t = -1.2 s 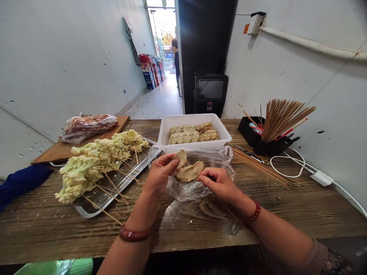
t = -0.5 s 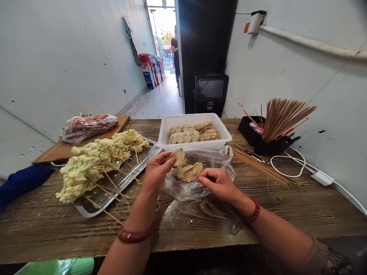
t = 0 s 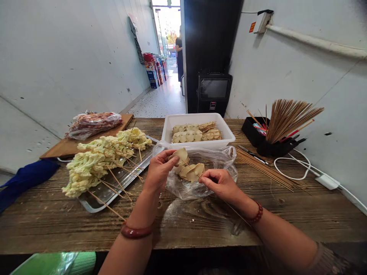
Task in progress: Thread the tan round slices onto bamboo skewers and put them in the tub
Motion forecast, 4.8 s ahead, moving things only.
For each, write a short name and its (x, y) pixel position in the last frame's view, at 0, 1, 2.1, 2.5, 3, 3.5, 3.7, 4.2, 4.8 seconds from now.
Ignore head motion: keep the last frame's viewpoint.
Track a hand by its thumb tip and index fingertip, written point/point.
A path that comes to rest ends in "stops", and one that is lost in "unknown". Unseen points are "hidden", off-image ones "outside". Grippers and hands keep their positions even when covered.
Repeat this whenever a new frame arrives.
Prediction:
left hand: (181, 157)/(179, 152) (182, 157)/(179, 152) (183, 159)/(181, 153) (185, 160)/(182, 153) (185, 160)/(183, 154) (188, 162)/(185, 155) (188, 161)/(187, 156) (184, 159)/(184, 157) (186, 160)/(185, 160)

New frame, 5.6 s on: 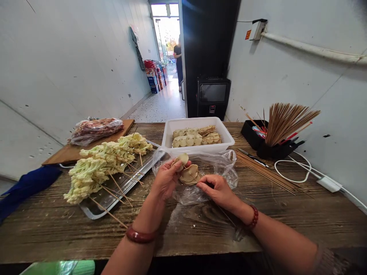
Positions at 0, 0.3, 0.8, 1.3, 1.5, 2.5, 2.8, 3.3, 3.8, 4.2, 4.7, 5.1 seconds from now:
bamboo skewer with tan slices: (194, 179) (194, 179) (196, 178) (197, 175) (197, 173) (195, 178) (195, 181) (195, 184) (196, 182) (197, 180) (201, 170) (203, 166)
tan round slice: (182, 160) (183, 161) (185, 162) (185, 161) (186, 158) (184, 160) (183, 161) (181, 161) (184, 161) (187, 162) (191, 159) (195, 153)
left hand: (185, 162)/(187, 159) (186, 162)/(187, 161) (189, 164)/(191, 165) (182, 158)/(188, 159) (191, 166)/(193, 161) (178, 157)/(187, 155) (188, 162)/(188, 157) (187, 160)/(188, 157) (190, 162)/(191, 159) (193, 164)/(194, 160) (180, 157)/(183, 157) (188, 169)/(189, 169)
right hand: (198, 184)/(198, 189) (199, 184)/(199, 190) (200, 183)/(201, 190) (201, 179)/(200, 185) (201, 178)/(200, 185) (197, 181)/(197, 187) (195, 185)/(196, 190) (195, 187)/(198, 196) (195, 186)/(198, 194) (197, 184)/(198, 192) (204, 176)/(202, 180) (209, 170)/(205, 174)

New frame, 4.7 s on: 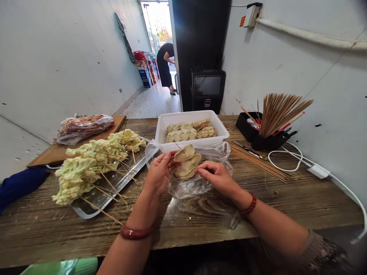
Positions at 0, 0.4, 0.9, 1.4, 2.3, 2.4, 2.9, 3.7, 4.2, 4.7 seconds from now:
bamboo skewer with tan slices: (194, 164) (197, 160) (196, 161) (198, 158) (193, 171) (193, 170) (194, 166) (197, 177) stops
tan round slice: (185, 154) (189, 148) (188, 149) (191, 146) (182, 159) (181, 159) (184, 154) (188, 167) stops
tan round slice: hidden (186, 168) (185, 166) (177, 158) (170, 154) (170, 152) (173, 156) (176, 154) stops
left hand: (173, 152)/(176, 152) (182, 164)/(183, 163) (182, 167)/(183, 168) (176, 157)/(171, 157) (168, 154)/(167, 150) (170, 155)/(168, 149) (173, 156)/(173, 152) stops
right hand: (198, 170)/(196, 174) (203, 164)/(199, 168) (201, 165)/(198, 169) (203, 163)/(199, 167) (199, 173)/(197, 180) (199, 173)/(197, 180) (201, 171)/(198, 178) (204, 181)/(203, 187) stops

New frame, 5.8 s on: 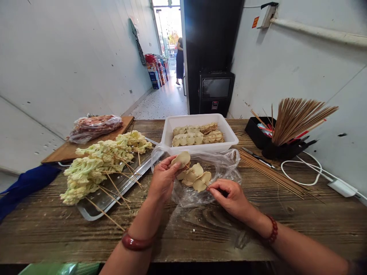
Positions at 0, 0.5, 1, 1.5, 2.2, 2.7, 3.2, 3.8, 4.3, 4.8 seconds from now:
tan round slice: (182, 159) (182, 160) (183, 162) (184, 163) (186, 163) (187, 163) (188, 163) (187, 163) (186, 164) (183, 168)
left hand: (183, 162)/(180, 157) (184, 163)/(183, 157) (183, 163)/(184, 160) (184, 165)/(186, 160) (186, 165)/(188, 163) (187, 165)/(188, 162) (188, 166)/(189, 164) (189, 169)/(188, 163) (185, 164)/(187, 162) (191, 170)/(188, 168)

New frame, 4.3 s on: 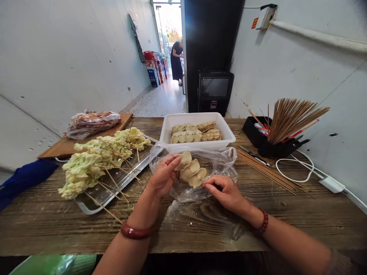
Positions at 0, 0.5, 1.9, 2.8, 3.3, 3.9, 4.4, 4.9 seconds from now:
bamboo skewer with tan slices: (198, 180) (197, 182) (197, 179) (197, 166) (188, 166) (188, 167) (190, 167) (187, 170)
tan round slice: (190, 170) (189, 173) (191, 168) (191, 154) (180, 151) (181, 154) (183, 153) (181, 156)
tan round slice: (184, 160) (181, 164) (185, 161) (184, 148) (174, 143) (176, 147) (178, 145) (174, 150)
left hand: (183, 159)/(185, 158) (189, 166)/(186, 164) (188, 161)/(191, 162) (184, 162)/(192, 157) (184, 160)/(187, 158) (188, 161)/(189, 160) (190, 163)/(191, 163) (181, 156)/(181, 153)
right hand: (205, 185)/(204, 191) (205, 189)/(202, 193) (206, 185)/(207, 194) (206, 177)/(204, 183) (190, 174)/(189, 180) (191, 176)/(190, 182) (192, 175)/(191, 181) (190, 178)/(190, 185)

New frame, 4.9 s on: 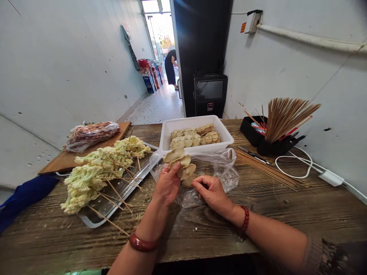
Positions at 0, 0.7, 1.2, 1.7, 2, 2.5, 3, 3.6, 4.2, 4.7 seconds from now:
tan round slice: (182, 162) (186, 164) (186, 166) (181, 171) (182, 171) (184, 168) (183, 170) (184, 164) (179, 160) (180, 163)
left hand: (182, 162)/(182, 159) (189, 166)/(188, 163) (183, 163)/(183, 160) (173, 159)/(174, 159) (176, 160)/(176, 161) (180, 162)/(179, 159) (181, 165)/(176, 160) (180, 160)/(183, 158) (185, 164)/(182, 160) (180, 161)/(180, 159)

